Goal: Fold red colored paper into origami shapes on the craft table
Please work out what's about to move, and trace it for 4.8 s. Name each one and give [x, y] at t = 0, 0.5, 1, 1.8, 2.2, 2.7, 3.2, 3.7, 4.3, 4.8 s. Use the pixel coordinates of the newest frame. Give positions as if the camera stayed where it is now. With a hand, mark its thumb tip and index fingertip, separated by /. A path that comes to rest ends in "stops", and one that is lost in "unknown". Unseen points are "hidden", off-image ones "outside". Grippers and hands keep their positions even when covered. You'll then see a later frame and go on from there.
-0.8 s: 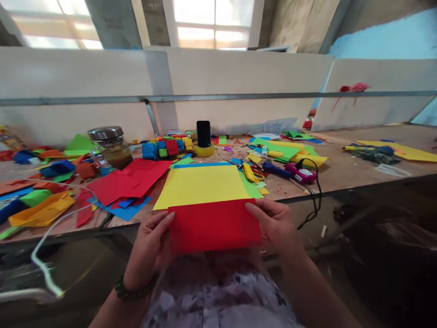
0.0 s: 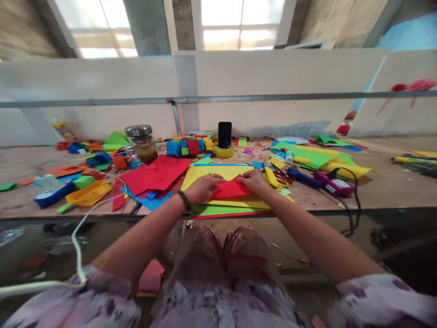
folded red paper sheet: [230, 190] [224, 187] [225, 189] [225, 188] [222, 188] [218, 189] [218, 189] [228, 191] [232, 200] [228, 193]
left hand: [218, 187]/[225, 183] [226, 197]/[231, 189] [226, 198]/[230, 189] [225, 197]/[229, 190] [221, 205]/[223, 205] [194, 201]/[198, 204] [209, 198]/[203, 179] [206, 195]/[207, 173] [199, 210]/[206, 211] [207, 201]/[211, 202]
right hand: [237, 177]/[242, 185] [226, 196]/[233, 196] [227, 200]/[239, 199] [235, 192]/[232, 192] [235, 194]/[228, 198] [236, 194]/[228, 198] [226, 192]/[225, 181] [229, 181]/[223, 174] [253, 200]/[247, 199] [254, 201]/[249, 202]

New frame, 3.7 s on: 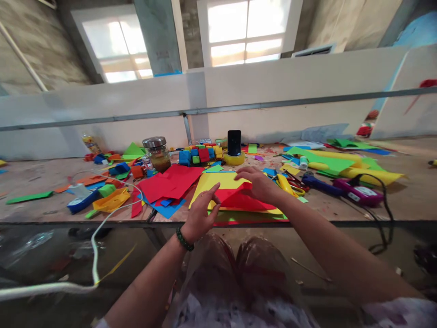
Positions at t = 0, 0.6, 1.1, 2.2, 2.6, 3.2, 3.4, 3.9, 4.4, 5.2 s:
folded red paper sheet: [240, 199] [244, 208] [240, 202] [240, 195] [244, 212] [248, 231] [248, 236] [252, 231] [253, 235] [248, 234]
left hand: [218, 203]/[218, 181] [211, 218]/[218, 219] [218, 209]/[223, 210] [221, 195]/[213, 190] [220, 215]/[208, 219] [228, 239]/[232, 240] [228, 245]/[233, 244] [218, 226]/[220, 229] [219, 220]/[216, 224] [215, 224]/[209, 226]
right hand: [240, 189]/[234, 182] [266, 209]/[260, 207] [267, 210]/[262, 210] [258, 201]/[261, 193] [267, 224]/[264, 216] [281, 225]/[285, 209] [282, 226]/[277, 213] [285, 231]/[286, 220] [286, 224]/[288, 225] [291, 225]/[289, 223]

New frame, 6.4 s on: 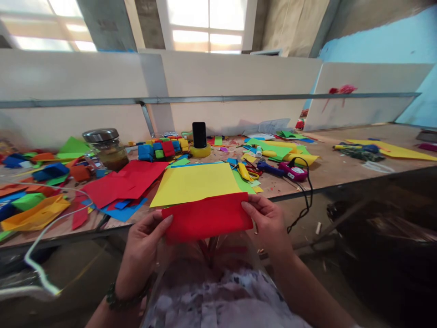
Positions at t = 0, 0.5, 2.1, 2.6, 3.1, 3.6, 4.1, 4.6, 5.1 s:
folded red paper sheet: [207, 216] [206, 219] [212, 217] [210, 218] [210, 218] [205, 222] [204, 223] [200, 178] [202, 186]
left hand: [173, 217]/[168, 219] [171, 220]/[167, 222] [174, 218]/[174, 219] [173, 215]/[173, 217] [171, 214]/[172, 219] [170, 218]/[167, 221] [170, 218]/[166, 221] [179, 176]/[177, 173] [180, 185]/[188, 181]
right hand: [241, 203]/[241, 197] [242, 203]/[243, 200] [242, 203]/[245, 198] [241, 205]/[244, 198] [242, 205]/[245, 199] [241, 206]/[241, 202] [240, 207]/[242, 205] [219, 170]/[219, 167] [220, 178]/[217, 172]

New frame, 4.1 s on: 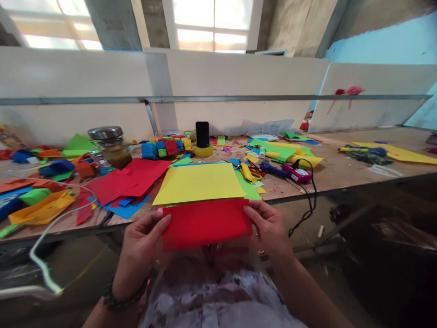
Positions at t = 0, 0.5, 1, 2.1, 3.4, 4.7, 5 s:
folded red paper sheet: [206, 223] [203, 178] [204, 186] [199, 188] [205, 185] [200, 186] [199, 186]
left hand: [172, 217]/[168, 220] [181, 175]/[179, 172] [182, 185]/[190, 181] [194, 186]/[203, 186] [197, 187]/[204, 184] [197, 214]/[187, 200] [195, 212]/[187, 199]
right hand: [243, 208]/[245, 206] [222, 170]/[222, 167] [222, 178]/[219, 172] [210, 185]/[206, 188] [225, 193]/[219, 196] [226, 198]/[221, 200] [214, 194]/[217, 196]

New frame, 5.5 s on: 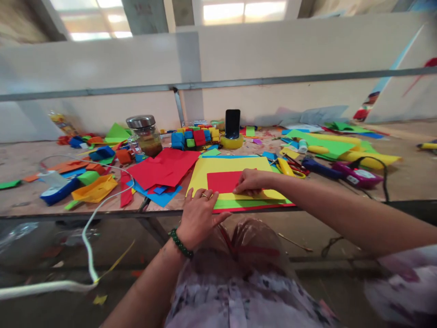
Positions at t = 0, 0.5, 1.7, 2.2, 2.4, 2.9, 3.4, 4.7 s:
folded red paper sheet: [231, 181] [236, 180] [236, 179] [233, 177] [236, 180] [239, 186] [245, 165] [252, 180]
left hand: [231, 211]/[220, 194] [227, 214]/[219, 195] [228, 205]/[217, 200] [231, 211]/[223, 192] [225, 212]/[219, 193] [224, 204]/[220, 194] [233, 144]/[230, 152] [237, 156]/[235, 167]
right hand: [233, 193]/[245, 193] [260, 192]/[275, 191] [266, 185]/[276, 186] [234, 190]/[243, 194] [251, 189]/[263, 194] [241, 182]/[240, 171] [250, 160]/[258, 162] [239, 157]/[244, 163]

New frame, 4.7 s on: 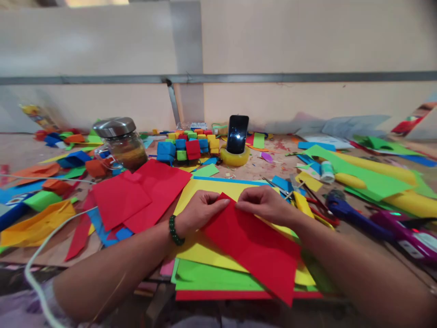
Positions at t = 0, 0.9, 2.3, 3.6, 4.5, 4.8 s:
left hand: [234, 201]/[231, 210] [229, 193]/[224, 205] [256, 310]/[248, 231] [239, 300]/[241, 236] outside/[255, 256] outside/[254, 257]
right hand: [238, 201]/[244, 205] [237, 205]/[244, 216] [238, 204]/[250, 211] [239, 205]/[238, 200] [209, 213]/[217, 212] [202, 193]/[211, 198]

